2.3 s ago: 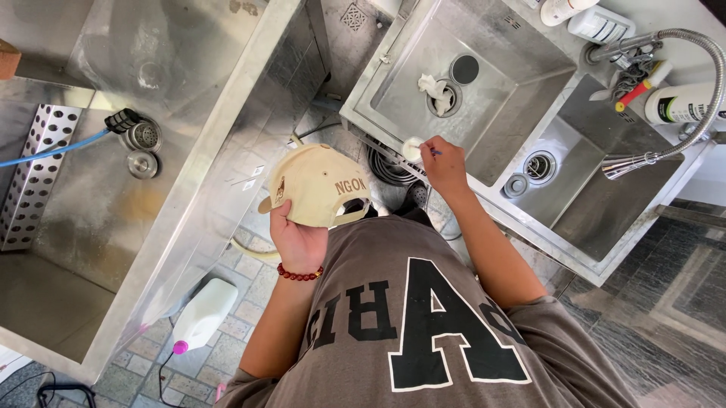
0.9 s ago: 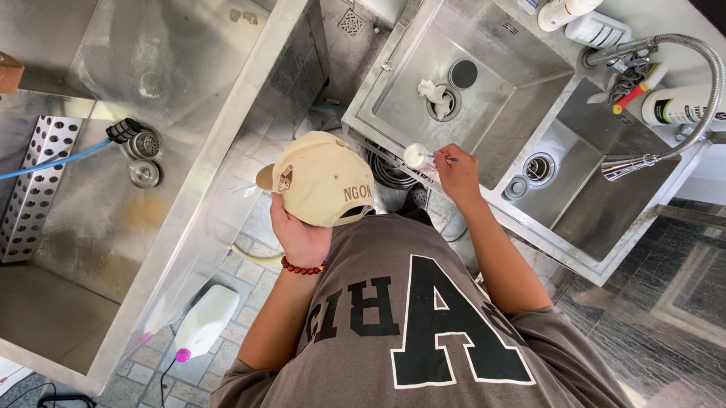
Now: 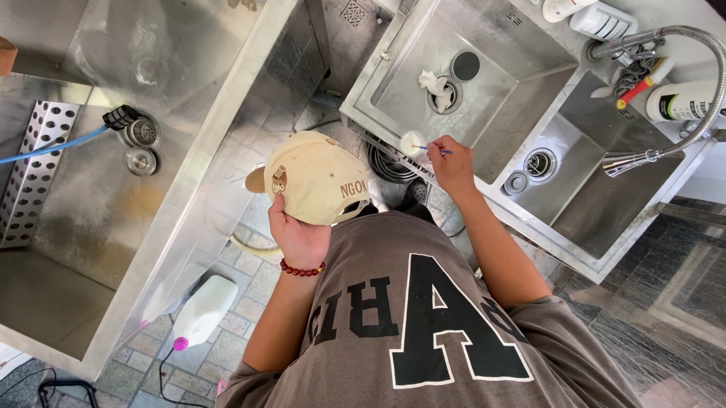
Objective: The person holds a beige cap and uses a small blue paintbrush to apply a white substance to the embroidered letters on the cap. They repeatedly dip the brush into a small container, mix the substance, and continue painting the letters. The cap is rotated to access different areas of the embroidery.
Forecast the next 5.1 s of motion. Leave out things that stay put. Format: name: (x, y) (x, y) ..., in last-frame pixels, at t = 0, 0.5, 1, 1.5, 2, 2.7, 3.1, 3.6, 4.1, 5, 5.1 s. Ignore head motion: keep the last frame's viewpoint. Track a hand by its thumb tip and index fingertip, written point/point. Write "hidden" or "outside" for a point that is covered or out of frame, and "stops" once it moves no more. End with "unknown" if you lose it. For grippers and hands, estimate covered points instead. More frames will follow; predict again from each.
beige baseball cap: (314, 177) (315, 181) (319, 188) (356, 182) (402, 186) (402, 178) (406, 185) (393, 178) (386, 179) (353, 177) (342, 180)
small blue paintbrush: (436, 148) (435, 148) (437, 148) (566, 216) (594, 300) (604, 301) (594, 314) (584, 307) (601, 322) (562, 204) (515, 153)
left hand: (277, 194)/(294, 167) (278, 199)/(294, 171) (277, 201)/(294, 166) (293, 229)/(321, 154) (317, 245)/(350, 166) (317, 246)/(342, 159) (318, 247)/(352, 163) (310, 237)/(337, 163) (302, 237)/(337, 152) (274, 226)/(306, 154) (258, 228)/(295, 167)
right hand: (430, 145)/(432, 146) (427, 146)/(429, 148) (436, 145)/(435, 147) (576, 224)/(573, 222) (596, 307)/(610, 301) (594, 296)/(607, 295) (585, 310)/(599, 308) (574, 297)/(587, 302) (588, 311)/(603, 315) (566, 203)/(565, 199) (515, 152)/(513, 152)

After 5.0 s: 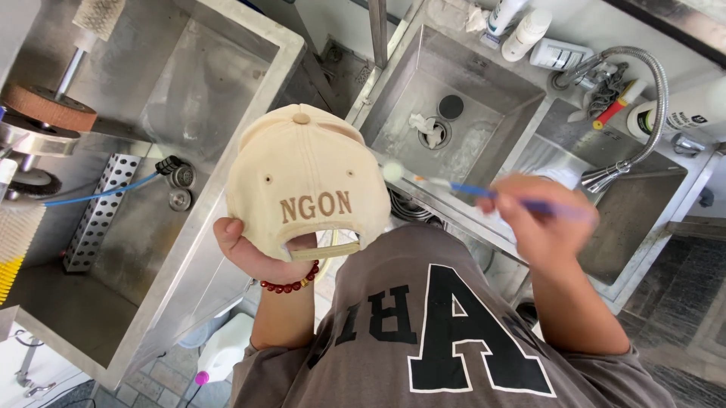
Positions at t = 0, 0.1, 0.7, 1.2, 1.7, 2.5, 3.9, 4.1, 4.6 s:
beige baseball cap: (307, 181) (297, 184) (282, 203) (288, 210) (282, 215) (293, 191) (329, 202) (330, 202) (334, 205)
small blue paintbrush: (499, 197) (471, 163) (409, 163) (403, 161) (407, 164) (472, 151) (490, 280) (489, 290) (496, 255)
left hand: (235, 222)/(265, 162) (222, 224)/(254, 171) (200, 239)/(241, 178) (221, 244)/(259, 179) (231, 259)/(266, 186) (261, 248)/(270, 195) (363, 279)/(338, 225) (362, 278)/(337, 224) (363, 286)/(337, 221)
right hand: (502, 196)/(501, 192) (470, 161)/(470, 163) (401, 163)/(405, 163) (396, 162)/(400, 161) (400, 163)/(403, 160) (480, 143)/(479, 147) (494, 294)/(490, 262) (495, 299)/(493, 272) (509, 258)/(496, 241)

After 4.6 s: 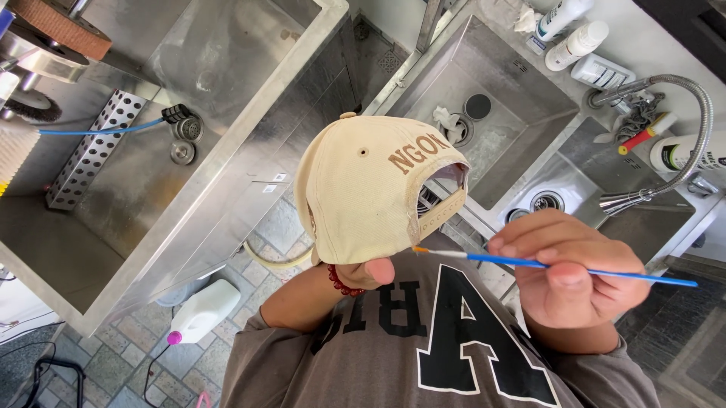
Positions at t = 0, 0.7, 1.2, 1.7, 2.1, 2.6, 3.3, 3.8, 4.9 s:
beige baseball cap: (374, 187) (373, 195) (375, 195) (359, 185) (297, 170) (287, 175) (295, 181) (377, 120) (398, 142)
small blue paintbrush: (555, 266) (573, 234) (575, 232) (557, 204) (521, 187) (480, 175) (460, 185) (433, 199) (501, 250)
small clear plastic cup of white paste: (412, 160) (412, 160) (412, 160) (412, 160) (412, 160) (412, 160) (423, 166) (420, 182) (425, 220)
left hand: (388, 274)/(375, 204) (389, 286)/(372, 205) (392, 279)/(373, 196) (370, 252)/(335, 185) (306, 218)/(290, 170) (290, 211)/(278, 170) (294, 213)/(291, 181) (357, 154)/(408, 144) (383, 178)/(429, 164)
right hand: (573, 271)/(555, 252) (585, 235)/(556, 230) (580, 233)/(562, 223) (575, 199)/(559, 200) (545, 177)/(532, 182) (476, 167)/(470, 168) (417, 182)/(424, 150) (417, 207)/(418, 152) (493, 236)/(483, 230)

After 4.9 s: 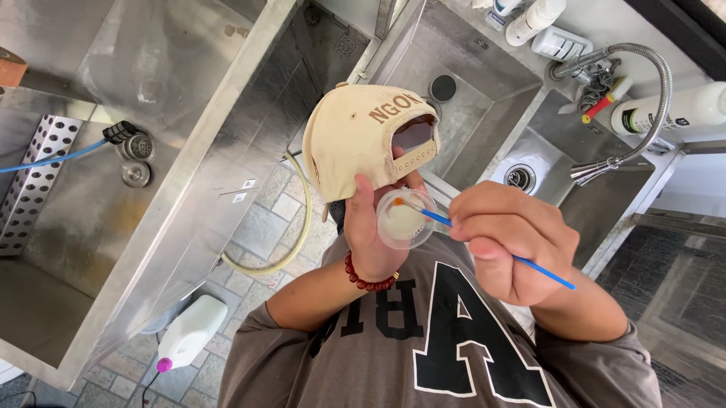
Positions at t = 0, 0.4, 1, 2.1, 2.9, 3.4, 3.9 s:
beige baseball cap: (365, 136) (376, 137) (439, 139) outside outside stops
small blue paintbrush: (484, 243) (471, 231) (542, 213) (638, 249) (647, 251) (622, 231) (568, 211)
small clear plastic cup of white paste: (404, 219) (414, 207) (507, 195) (673, 215) (696, 222) (668, 203) (606, 195)
left hand: (354, 179)/(400, 155) (363, 169)/(394, 143) (436, 152)/(472, 155) outside unknown
right hand: (474, 230)/(463, 223) (449, 216)/(452, 216) (479, 236)/(513, 173) (580, 232)/(639, 189) (601, 233)/(652, 197) (591, 211)/(641, 190) (555, 195)/(594, 187)

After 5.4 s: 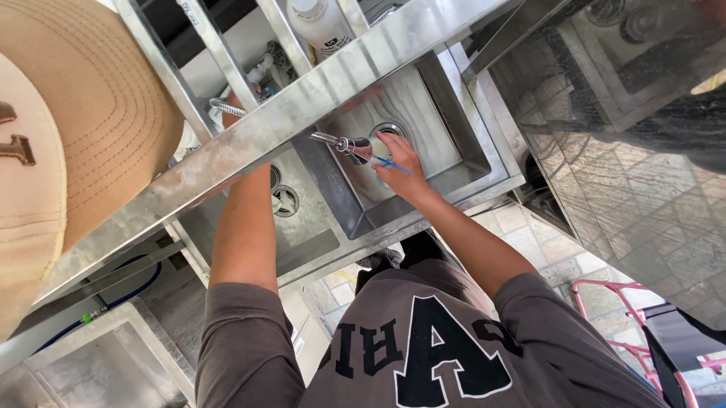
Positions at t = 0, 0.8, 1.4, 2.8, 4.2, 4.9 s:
small blue paintbrush: (392, 164) (390, 169) (385, 167) (390, 172) (338, 368) outside
small clear plastic cup of white paste: (379, 148) (378, 154) (374, 154) (379, 159) (328, 353) (313, 402)
left hand: (261, 98)/(253, 83) (262, 99)/(252, 80) (266, 95)/(251, 75) (272, 106)/(265, 105) (346, 341)/(316, 338) (329, 391)/(302, 389)
right hand: (375, 167)/(379, 133) (375, 172)/(378, 137) (369, 172)/(375, 137) (375, 176)/(382, 142) (322, 374)/(328, 370) outside

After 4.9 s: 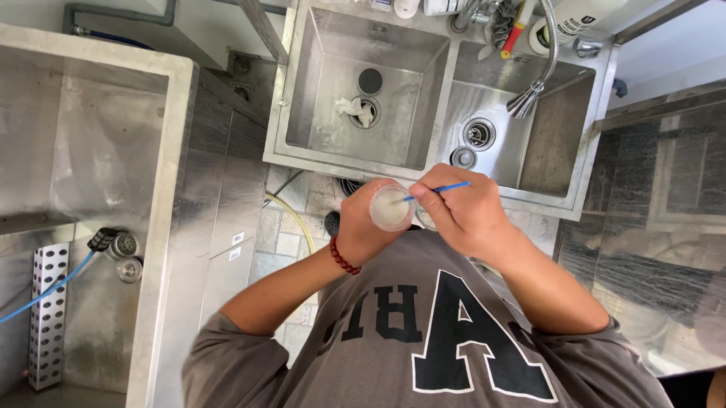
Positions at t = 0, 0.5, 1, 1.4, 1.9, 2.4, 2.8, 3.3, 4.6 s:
small blue paintbrush: (431, 192) (411, 182) (420, 202) (484, 253) (549, 342) (588, 391) (601, 397) (550, 373) (405, 331)
small clear plastic cup of white paste: (391, 207) (369, 192) (375, 192) (435, 228) (488, 298) (513, 339) (515, 349) (486, 333) (376, 305)
left hand: (412, 210)/(398, 187) (386, 203)/(378, 174) (389, 210)/(395, 178) (443, 254)/(461, 225) (493, 324)/(514, 296) (528, 355)/(538, 327) (531, 362)/(537, 337) (491, 352)/(501, 317) (392, 315)/(393, 290)
right hand: (413, 195)/(419, 200) (385, 183)/(393, 188) (402, 190)/(406, 198) (478, 246)/(478, 242) (542, 331)/(543, 333) (574, 373)/(581, 385) (582, 387)/(583, 400) (545, 359)/(533, 360) (393, 319)/(397, 325)

